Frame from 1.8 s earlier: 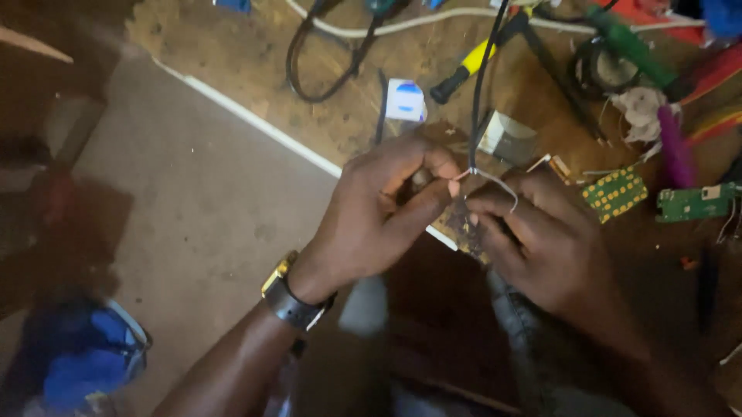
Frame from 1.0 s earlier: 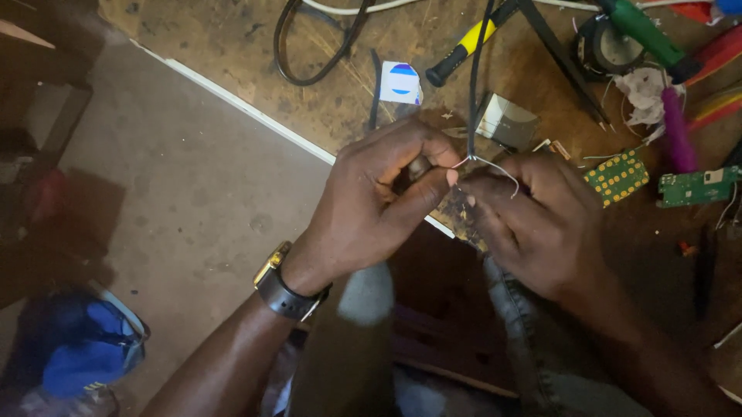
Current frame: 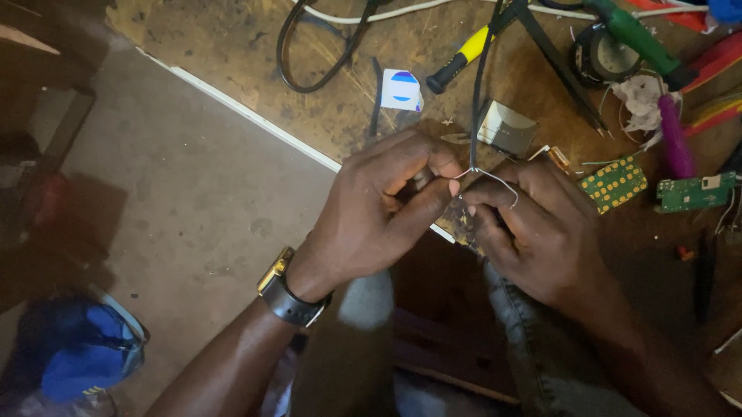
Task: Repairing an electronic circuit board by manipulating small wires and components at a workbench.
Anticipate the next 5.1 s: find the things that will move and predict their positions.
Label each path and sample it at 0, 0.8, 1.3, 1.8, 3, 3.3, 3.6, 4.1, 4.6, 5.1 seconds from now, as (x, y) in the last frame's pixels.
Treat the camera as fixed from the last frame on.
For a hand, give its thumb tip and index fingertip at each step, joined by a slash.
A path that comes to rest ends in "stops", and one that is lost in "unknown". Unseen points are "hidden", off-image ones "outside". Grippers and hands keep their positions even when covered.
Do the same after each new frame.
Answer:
black cable with stripped wire ends: (477, 98) (482, 110) (485, 117) (487, 122) (489, 109) stops
left hand: (451, 180)/(452, 180) (458, 184)/(462, 193) (462, 197)/(451, 215) (481, 215)/(473, 228) (467, 194)/(471, 199) (464, 192)/(469, 197) (458, 190)/(468, 200) (456, 191)/(468, 193) stops
right hand: (482, 197)/(469, 193) (548, 207)/(521, 194) (484, 225)/(500, 214) (467, 240)/(478, 233) (496, 201)/(499, 186) (492, 205)/(491, 191) (486, 198)/(483, 192) (482, 198)/(484, 195) (479, 198)/(478, 193) (480, 195)/(478, 191)

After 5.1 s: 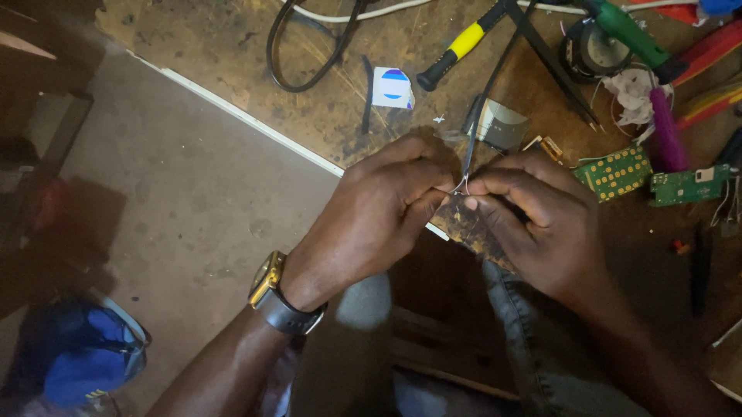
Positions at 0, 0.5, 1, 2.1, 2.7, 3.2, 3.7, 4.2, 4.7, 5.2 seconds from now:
black cable with stripped wire ends: (478, 109) (477, 108) (477, 109) (500, 78) (485, 91) (483, 75) (480, 93) (489, 85) (482, 87) (465, 105)
left hand: (451, 190)/(458, 191) (451, 187)/(459, 190) (451, 182)/(452, 197) (445, 192)/(452, 213) (436, 195)/(454, 197) (433, 192)/(462, 184) (453, 194)/(465, 195) (453, 190)/(460, 186) (455, 195)/(453, 199) (450, 190)/(454, 198)
right hand: (472, 192)/(470, 188) (474, 191)/(470, 186) (471, 193)/(469, 186) (516, 179)/(497, 163) unknown

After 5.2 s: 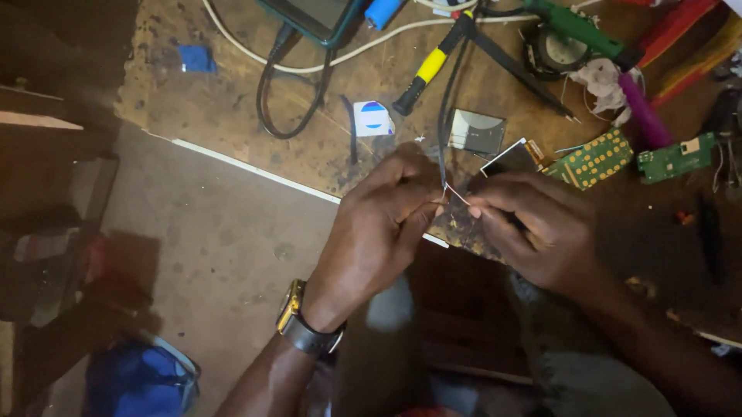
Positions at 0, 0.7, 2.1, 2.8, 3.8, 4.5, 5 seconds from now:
black cable with stripped wire ends: (442, 118) (447, 118) (449, 116) (448, 116) (437, 108) (431, 108) (426, 116)
left hand: (440, 197)/(445, 204) (434, 201)/(446, 194) (433, 200)/(445, 195) (433, 199)/(444, 197) (434, 196)/(446, 197) (429, 212)/(425, 221) (423, 221)/(418, 231)
right hand: (476, 206)/(467, 199) (464, 198)/(458, 191) (459, 200)/(457, 192) (461, 200)/(457, 192) (488, 191)/(478, 182) (657, 290)/(659, 279) (646, 234)/(654, 214)

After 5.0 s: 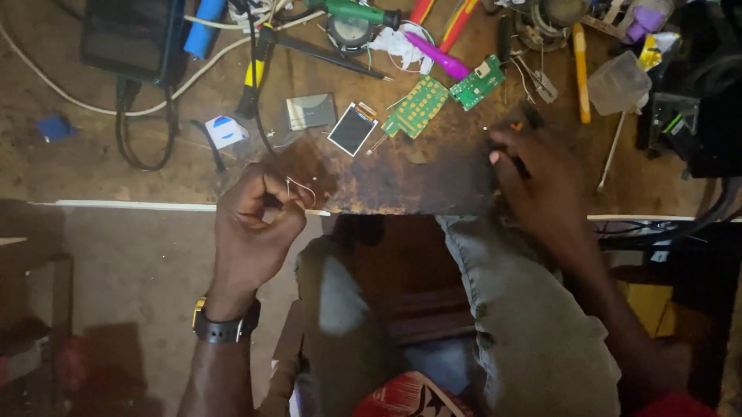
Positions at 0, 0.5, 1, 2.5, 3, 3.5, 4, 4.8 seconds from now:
black cable with stripped wire ends: (256, 114) (263, 122) (238, 116) (286, 112) (296, 103) (315, 92) (275, 99) (285, 100)
left hand: (297, 200)/(290, 209) (305, 205)/(297, 211) (287, 182)/(280, 196) (304, 183)/(308, 183) (304, 177)/(298, 187) (310, 156)/(313, 159) (299, 162)/(296, 167) (308, 166)/(304, 166)
right hand: (494, 152)/(492, 134) (479, 130)/(493, 117) (367, 191)/(361, 182) (339, 172)/(337, 166) (362, 161)/(356, 151) (358, 162)/(351, 156) (361, 168)/(342, 160) (355, 165)/(342, 154)

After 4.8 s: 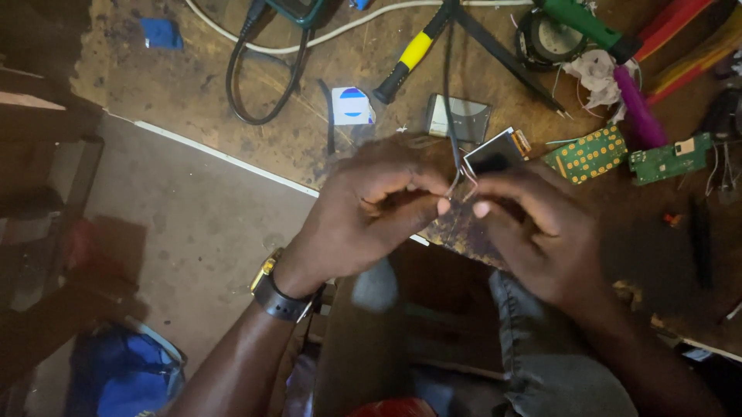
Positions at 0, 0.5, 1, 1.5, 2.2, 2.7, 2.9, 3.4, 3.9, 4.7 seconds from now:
black cable with stripped wire ends: (446, 102) (461, 112) (469, 112) (458, 117) (464, 112) stops
right hand: (485, 203)/(474, 183) (479, 203)/(474, 191) (479, 200)/(483, 190) (477, 193)/(474, 193) (479, 192)/(474, 195) (474, 196)/(472, 193) stops

